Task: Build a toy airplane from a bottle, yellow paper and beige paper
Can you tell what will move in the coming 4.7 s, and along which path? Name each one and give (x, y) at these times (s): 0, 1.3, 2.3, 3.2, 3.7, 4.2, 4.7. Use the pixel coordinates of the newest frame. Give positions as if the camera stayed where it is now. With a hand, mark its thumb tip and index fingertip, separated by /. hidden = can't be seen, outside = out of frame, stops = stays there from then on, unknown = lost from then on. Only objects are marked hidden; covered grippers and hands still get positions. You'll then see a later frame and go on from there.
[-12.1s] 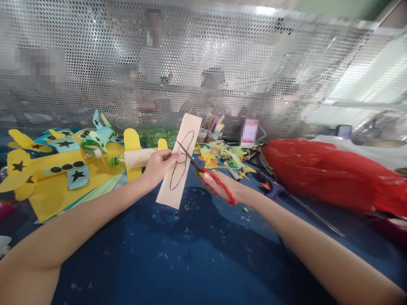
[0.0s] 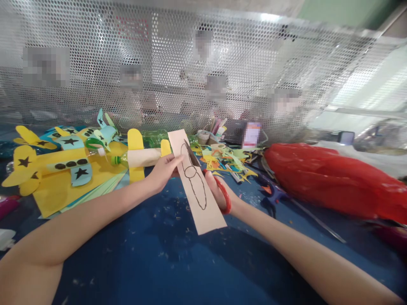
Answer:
beige paper strip with propeller drawing: (194, 180) (186, 179) (168, 173) (180, 158) (172, 152) (151, 152) (151, 151)
red and yellow scissors: (206, 174) (202, 179) (202, 177) (205, 176) (211, 174) (200, 181) (199, 181)
left hand: (187, 155)/(187, 162) (183, 148)/(182, 158) (181, 144)/(173, 157) (203, 170)/(202, 191) (192, 158)/(192, 155) (178, 143)/(178, 146) (179, 145)/(181, 144)
right hand: (200, 170)/(201, 190) (199, 174)/(206, 193) (198, 169)/(204, 189) (205, 177)/(206, 193) (224, 172)/(206, 190) (200, 182)/(198, 202) (202, 180)/(193, 201)

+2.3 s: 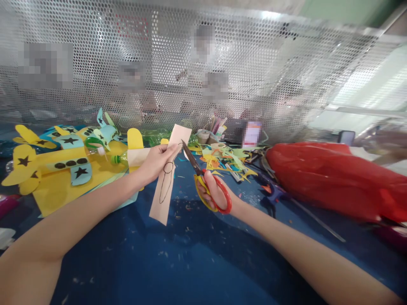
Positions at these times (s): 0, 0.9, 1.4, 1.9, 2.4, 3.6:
beige paper strip with propeller drawing: (168, 172) (180, 158) (172, 151) (150, 152) (151, 150) (160, 155)
red and yellow scissors: (202, 176) (205, 175) (211, 173) (200, 180) (199, 180) (205, 175)
left hand: (180, 144)/(172, 157) (203, 169)/(202, 190) (191, 157)/(192, 154) (178, 143)/(178, 146) (179, 144)/(181, 144) (186, 150)/(186, 153)
right hand: (197, 169)/(204, 188) (204, 176)/(205, 192) (223, 171)/(206, 189) (200, 181)/(198, 201) (201, 179)/(193, 201) (215, 175)/(199, 192)

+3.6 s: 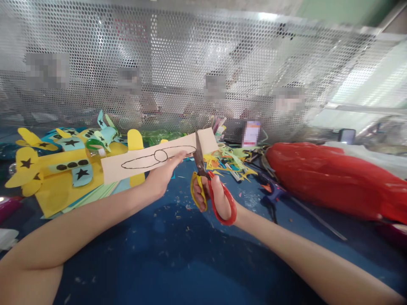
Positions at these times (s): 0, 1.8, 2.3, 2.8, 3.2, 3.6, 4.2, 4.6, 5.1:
beige paper strip with propeller drawing: (160, 156) (157, 143) (164, 143) (172, 143) (165, 135) stops
left hand: (185, 150)/(186, 153) (180, 149)/(177, 155) unknown

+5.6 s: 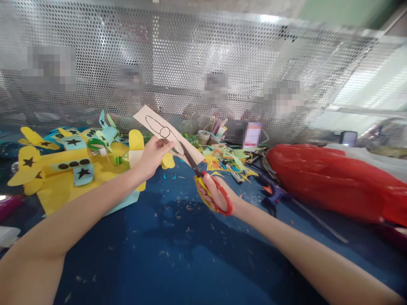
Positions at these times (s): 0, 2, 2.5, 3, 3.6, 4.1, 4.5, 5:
beige paper strip with propeller drawing: (167, 134) (174, 139) (174, 139) (174, 138) (173, 139) (172, 139) (172, 141) (172, 143)
left hand: (177, 141)/(171, 140) (185, 151)/(179, 149) (185, 151)/(179, 149) (185, 151)/(178, 148) (185, 150)/(178, 144) (182, 144)/(176, 143) (182, 145)/(176, 143) (181, 145)/(180, 148)

